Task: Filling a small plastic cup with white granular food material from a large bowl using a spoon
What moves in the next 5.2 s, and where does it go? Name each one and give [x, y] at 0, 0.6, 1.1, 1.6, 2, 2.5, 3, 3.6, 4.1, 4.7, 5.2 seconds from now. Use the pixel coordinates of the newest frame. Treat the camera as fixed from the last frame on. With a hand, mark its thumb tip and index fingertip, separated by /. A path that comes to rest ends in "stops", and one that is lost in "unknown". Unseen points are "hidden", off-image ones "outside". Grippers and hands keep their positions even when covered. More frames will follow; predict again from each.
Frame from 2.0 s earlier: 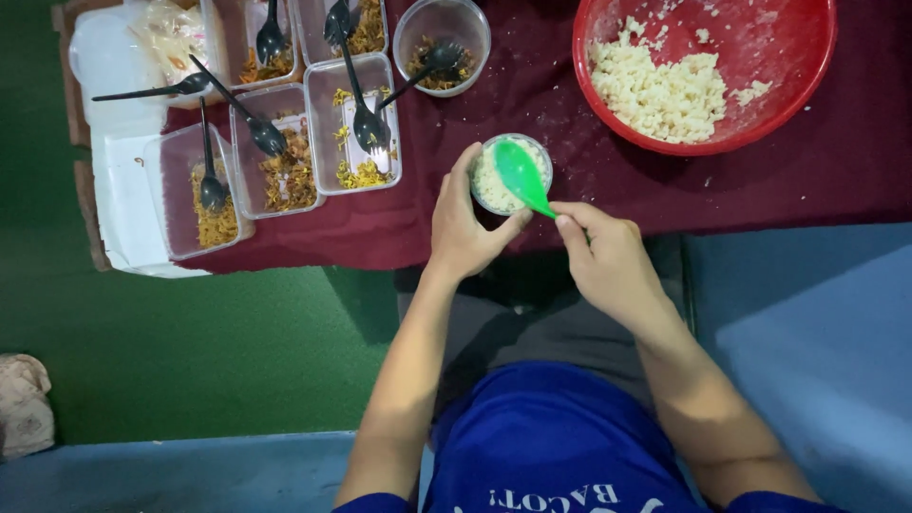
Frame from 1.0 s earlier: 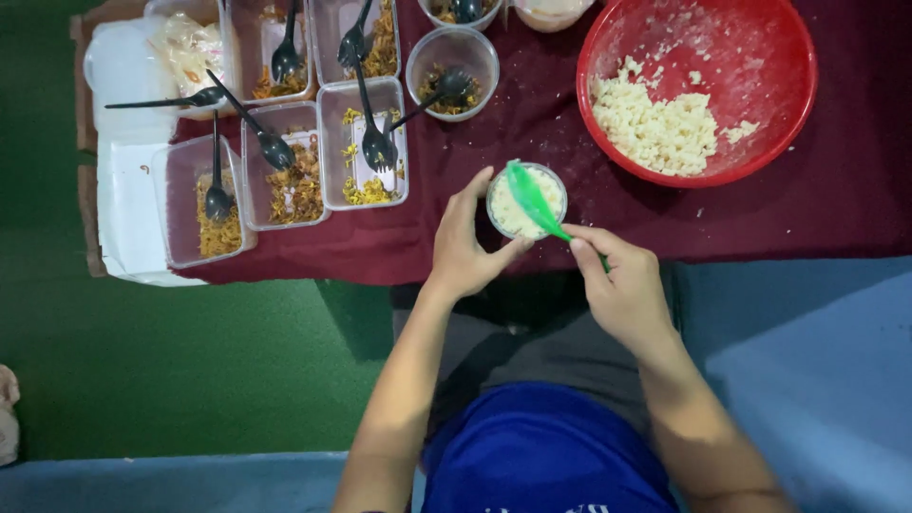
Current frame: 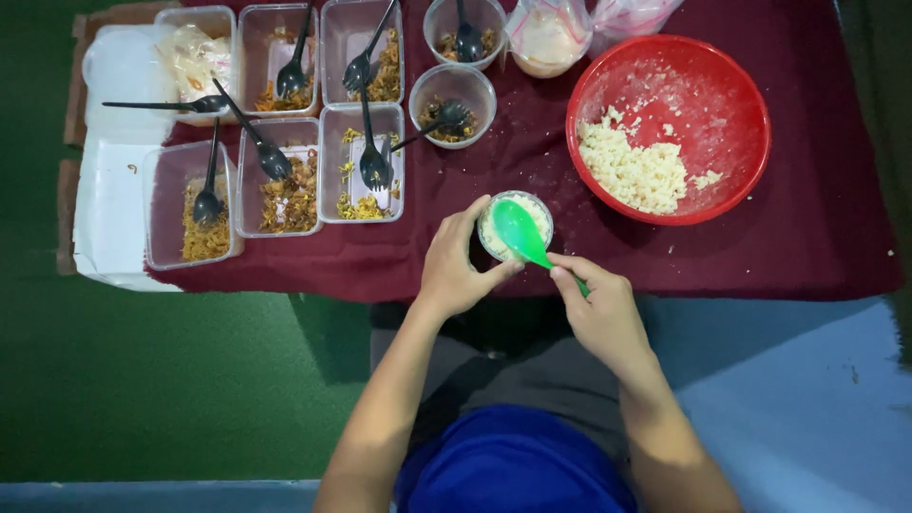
green plastic spoon: [529, 242] [530, 241] [529, 239] [531, 243] [535, 242] [533, 249] [524, 259] [521, 262] [529, 245] [526, 248] [692, 174]
right hand: [562, 270]/[546, 257] [563, 266]/[545, 257] [567, 262]/[551, 253] [564, 269]/[547, 259] [568, 273]/[553, 263] [567, 282]/[552, 271] [561, 288]/[546, 279] [557, 287]/[540, 277] [560, 278]/[542, 267] [560, 280]/[544, 260] [702, 209]/[708, 180]

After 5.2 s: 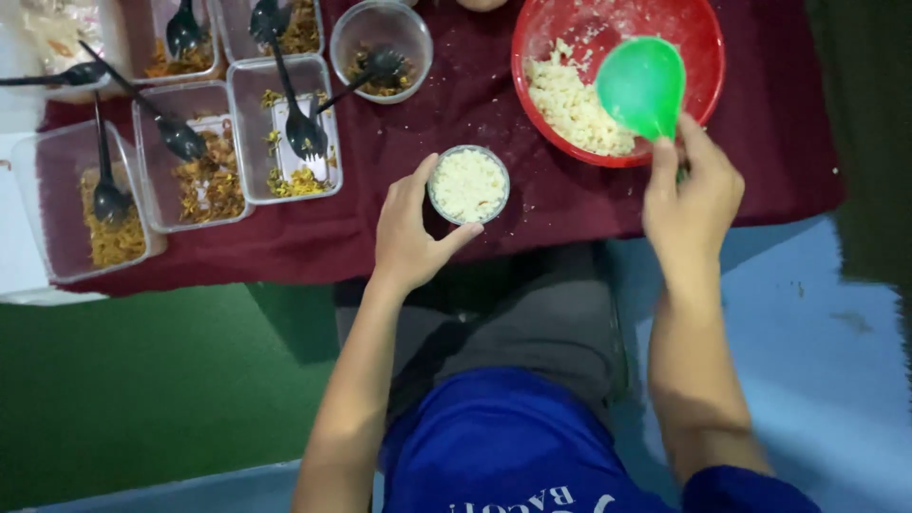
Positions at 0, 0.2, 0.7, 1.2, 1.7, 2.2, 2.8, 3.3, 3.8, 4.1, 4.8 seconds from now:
green plastic spoon: [650, 105] [597, 91] [585, 123] [593, 120] [590, 122] [615, 100] [494, 153] [486, 156] [486, 155] [486, 155] [514, 144]
right hand: [662, 143]/[666, 112] [614, 130]/[627, 89] [618, 155]/[604, 129] [623, 147]/[616, 118] [623, 136]/[618, 118] [651, 115]/[631, 107] [531, 166]/[521, 152] [524, 171]/[515, 162] [520, 173]/[512, 158] [522, 174]/[514, 159] [539, 167]/[544, 140]

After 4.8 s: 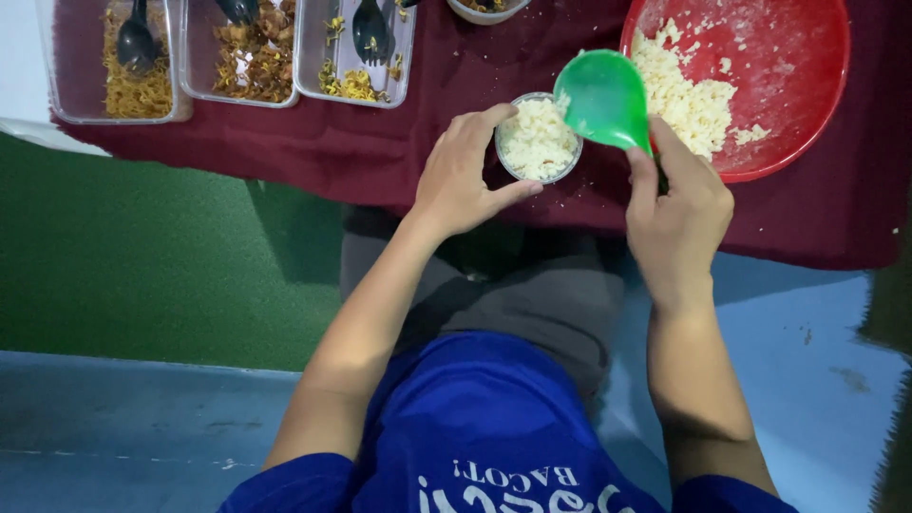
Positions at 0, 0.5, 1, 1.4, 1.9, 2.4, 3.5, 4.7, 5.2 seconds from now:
green plastic spoon: [614, 113] [606, 114] [598, 131] [575, 133] [580, 128] [585, 129] [585, 149] [581, 132] [580, 150]
right hand: [632, 145]/[648, 118] [622, 149]/[639, 123] [631, 166]/[628, 161] [606, 158]/[613, 142] [615, 150]/[617, 139] [607, 156]/[620, 139] [625, 179]/[617, 173] [629, 159]/[618, 158] [626, 156]/[619, 158]

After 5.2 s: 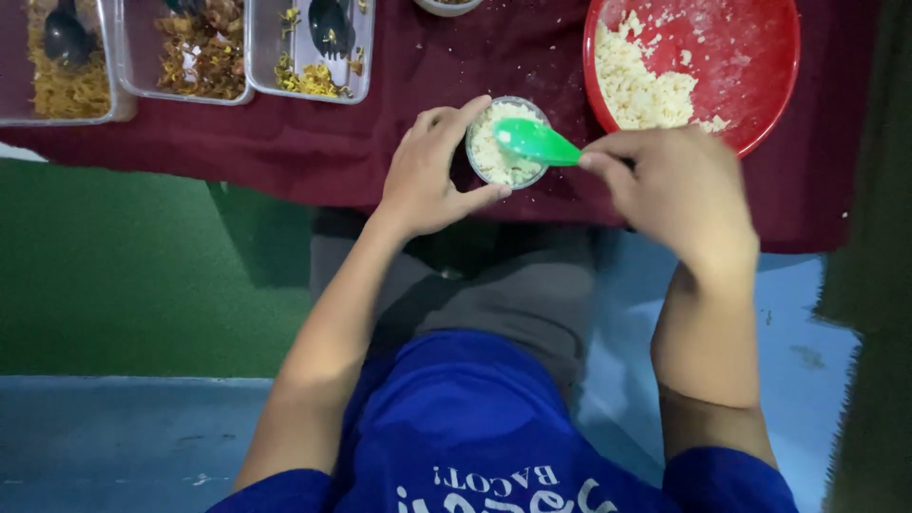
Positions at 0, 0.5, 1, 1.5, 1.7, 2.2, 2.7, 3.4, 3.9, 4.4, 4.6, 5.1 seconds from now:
green plastic spoon: [549, 145] [535, 134] [538, 146] [548, 144] [552, 142] [541, 132] [535, 142] [538, 166] [550, 168] [540, 174] [548, 157] [526, 151]
small clear plastic cup of white food: [509, 143] [511, 143] [508, 145] [503, 140] [503, 139] [503, 140] [501, 140] [499, 129] [499, 127] [500, 132] [500, 133] [486, 132]
left hand: [507, 188]/[484, 97] [508, 193]/[489, 100] [507, 191]/[485, 100] [504, 189]/[482, 98] [505, 190]/[482, 97] [505, 188]/[480, 98] [505, 189]/[483, 98] [500, 178]/[479, 95] [488, 171]/[477, 92] [509, 190]/[484, 83] [514, 188]/[493, 80] [503, 174]/[485, 64]
right hand: [594, 150]/[587, 152] [581, 139]/[579, 141] [582, 163]/[577, 157] [580, 175]/[585, 157] [583, 173]/[585, 156] [578, 160]/[577, 149] [564, 169]/[566, 157] [574, 196]/[565, 185] [585, 199]/[574, 183] [575, 203]/[561, 188] [580, 195]/[568, 178] [563, 180]/[550, 168]

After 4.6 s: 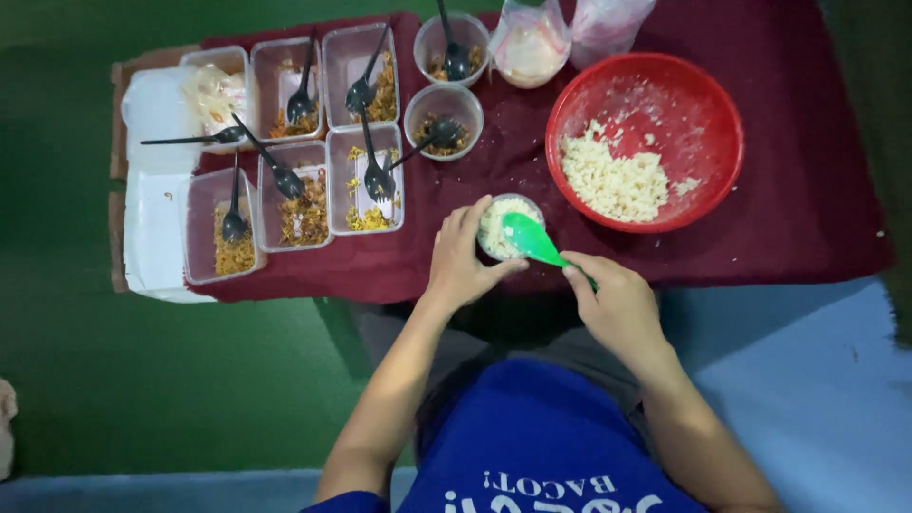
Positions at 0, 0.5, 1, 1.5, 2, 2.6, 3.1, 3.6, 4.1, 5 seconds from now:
green plastic spoon: [539, 244] [518, 244] [511, 228] [523, 221] [514, 236] [589, 192] [594, 225] [597, 226] [633, 227] [618, 244]
left hand: [522, 270]/[489, 197] [514, 261]/[481, 188] [521, 263]/[480, 192] [521, 266]/[484, 195] [522, 263]/[489, 195] [449, 214]/[452, 195] [432, 201]/[432, 187] [477, 256]/[476, 250] [541, 185]/[549, 189] [528, 157]/[528, 161]
right hand: [569, 269]/[560, 257] [550, 260]/[539, 252] [540, 251]/[528, 245] [554, 245]/[539, 240] [548, 250]/[536, 240] [612, 227]/[605, 211] [621, 255]/[616, 238] [620, 253]/[618, 236] [656, 261]/[653, 242] [641, 276]/[639, 259]

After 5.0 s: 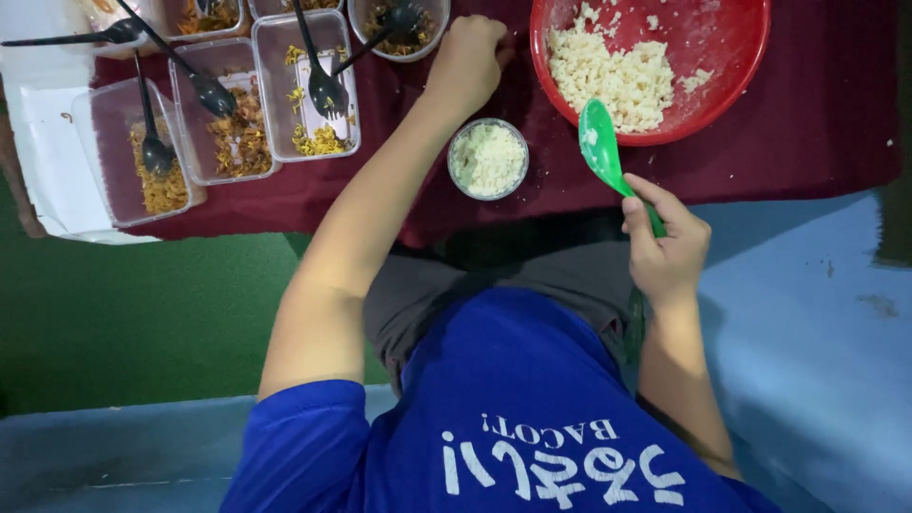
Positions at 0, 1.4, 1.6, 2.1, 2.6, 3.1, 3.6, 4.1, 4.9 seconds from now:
green plastic spoon: [608, 161] [553, 165] [541, 174] [500, 174] [480, 166] [482, 160] [510, 157] [511, 174] [512, 179]
left hand: [504, 52]/[505, 58] [465, 166]/[459, 165] [463, 187]/[450, 156] [502, 203]/[446, 127] [490, 208]/[450, 128] stops
right hand: [632, 198]/[632, 178] [580, 192]/[574, 174] [569, 198]/[564, 181] [539, 196]/[530, 185] [520, 180]/[511, 173] [520, 169]/[513, 167] [546, 170]/[542, 164] [544, 170]/[538, 160] [554, 186]/[548, 182]

